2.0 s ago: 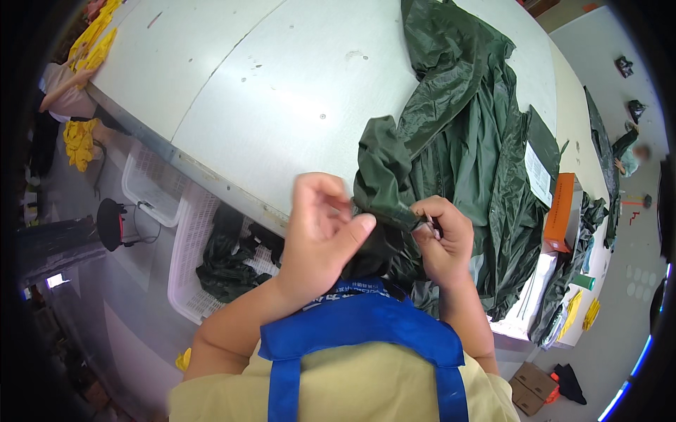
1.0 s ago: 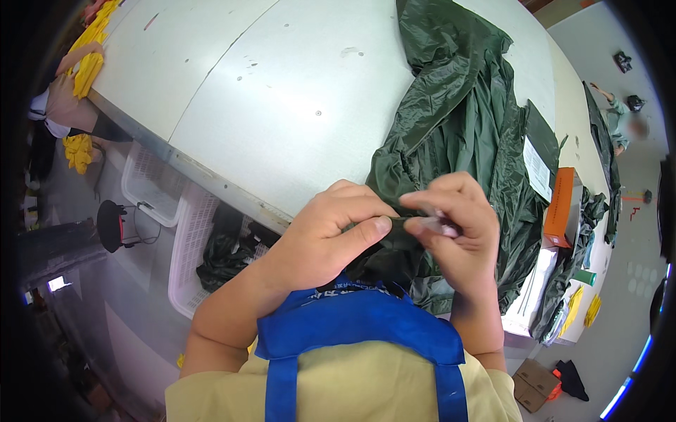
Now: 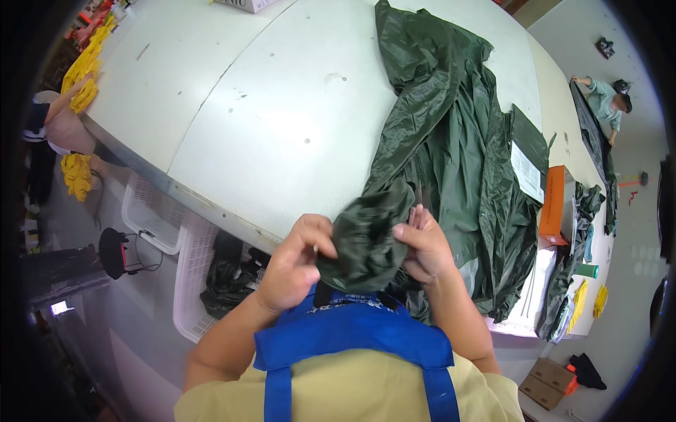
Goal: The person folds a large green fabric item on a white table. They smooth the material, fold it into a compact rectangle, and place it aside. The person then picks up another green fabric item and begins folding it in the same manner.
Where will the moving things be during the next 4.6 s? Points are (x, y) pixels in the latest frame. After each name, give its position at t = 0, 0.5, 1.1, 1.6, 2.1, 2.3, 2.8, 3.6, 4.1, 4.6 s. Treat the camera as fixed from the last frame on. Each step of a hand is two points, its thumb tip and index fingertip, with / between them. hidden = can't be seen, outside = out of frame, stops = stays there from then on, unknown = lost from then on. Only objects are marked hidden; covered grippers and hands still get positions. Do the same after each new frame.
dark green raincoat: (449, 153) (436, 160) (439, 163) (442, 171) (448, 159) (448, 150) (394, 147) (375, 137) (366, 132) (374, 132)
small thread snips: (418, 206) (417, 230) (408, 212) (403, 231) (384, 267) (401, 235) (440, 207) (351, 146) (444, 155) (445, 172)
left hand: (320, 268)/(330, 237) (346, 294)/(352, 258) (347, 266)/(362, 255) (139, 198)/(125, 187) (417, 172)/(430, 149) (408, 142)/(416, 129) (292, 188)/(289, 169) (303, 175)/(296, 137) (308, 194)/(303, 193) (292, 191)/(280, 194)
right hand: (392, 225)/(390, 205) (402, 256)/(388, 239) (392, 221)/(399, 206) (389, 238)/(404, 220) (383, 270)/(380, 264) (406, 234)/(405, 225) (430, 208)/(434, 209) (356, 154)/(351, 144) (412, 160)/(421, 163) (414, 172)/(409, 167)

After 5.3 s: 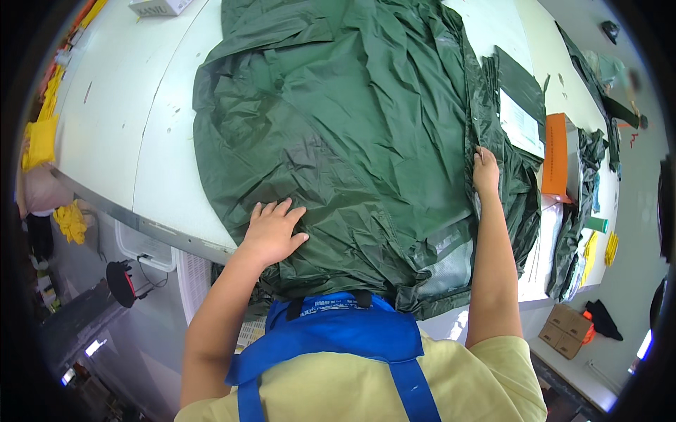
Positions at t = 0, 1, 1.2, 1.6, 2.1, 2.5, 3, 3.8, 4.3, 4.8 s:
dark green raincoat: (354, 142) (323, 159) (312, 165) (312, 168) (311, 165) (313, 152) (324, 146) (337, 143) (360, 143) (340, 147)
small thread snips: (477, 154) (353, 141) (363, 149) (353, 149) (346, 154) (488, 121) (520, 169) (524, 224) (512, 249) (495, 262)
left hand: (307, 236)/(304, 206) (277, 166)/(296, 149) (276, 171)/(286, 147) (280, 174)/(290, 165) (295, 187)/(318, 178) (285, 168)/(303, 151) (242, 158)/(265, 143) (334, 219)/(359, 192) (443, 231)/(439, 187) (405, 229)/(406, 181)
right hand: (478, 155)/(479, 148) (367, 146)/(347, 133) (378, 153)/(364, 144) (364, 150)/(350, 141) (359, 157)/(348, 147) (460, 133)/(461, 127) (481, 171)/(487, 188) (525, 217)/(520, 210) (499, 255)/(485, 227) (475, 245)/(493, 215)

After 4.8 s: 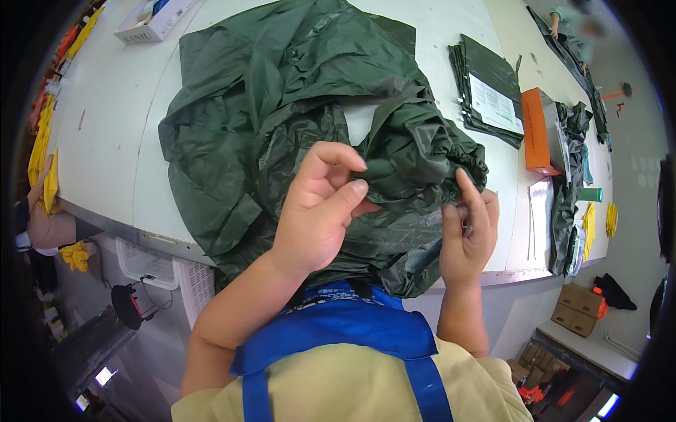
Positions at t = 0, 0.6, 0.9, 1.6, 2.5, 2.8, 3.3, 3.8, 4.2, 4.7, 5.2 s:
dark green raincoat: (301, 132) (290, 131) (290, 143) (295, 144) (289, 146) (290, 145) (289, 142) (286, 143) (289, 145) (295, 140) (296, 143)
small thread snips: (466, 224) (484, 196) (461, 217) (408, 231) (411, 218) (399, 213) (474, 177) (402, 220) (398, 220) (449, 182) hidden
left hand: (362, 193)/(357, 150) (371, 210)/(365, 167) (345, 183)/(345, 178) (350, 183)/(350, 189) (336, 174)/(343, 179) (339, 176)/(348, 182) (331, 178)/(338, 180) (333, 178)/(338, 188) (334, 181)/(340, 191) (339, 182)/(356, 174) (362, 233)/(379, 208)
right hand: (444, 211)/(455, 178) (459, 186)/(464, 180) (446, 204)/(449, 194) (385, 210)/(389, 192) (390, 230)/(416, 209) (381, 226)/(408, 204) (489, 182)/(465, 175) (381, 231)/(409, 214) (377, 231)/(405, 216) (450, 184)/(430, 180) (415, 180)/(409, 165)

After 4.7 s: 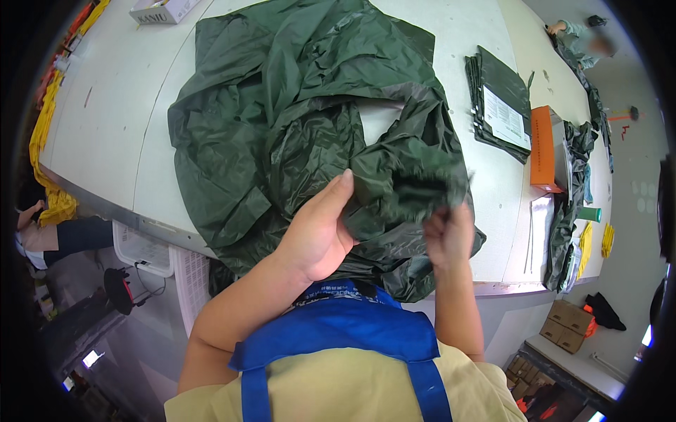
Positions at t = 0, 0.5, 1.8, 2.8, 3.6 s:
dark green raincoat: (315, 137) (317, 141) (314, 147) (311, 153) (306, 156)
small thread snips: (461, 192) hidden (454, 242) (434, 246) (389, 224)
left hand: (360, 183)/(376, 177) (378, 237)/(400, 213) (352, 206)/(339, 166) (358, 229)/(352, 176) (337, 237)/(353, 225)
right hand: (462, 194)/(442, 189) (429, 188)/(423, 172) (422, 237)/(426, 225) (402, 250)/(408, 221) (365, 254)/(371, 218)

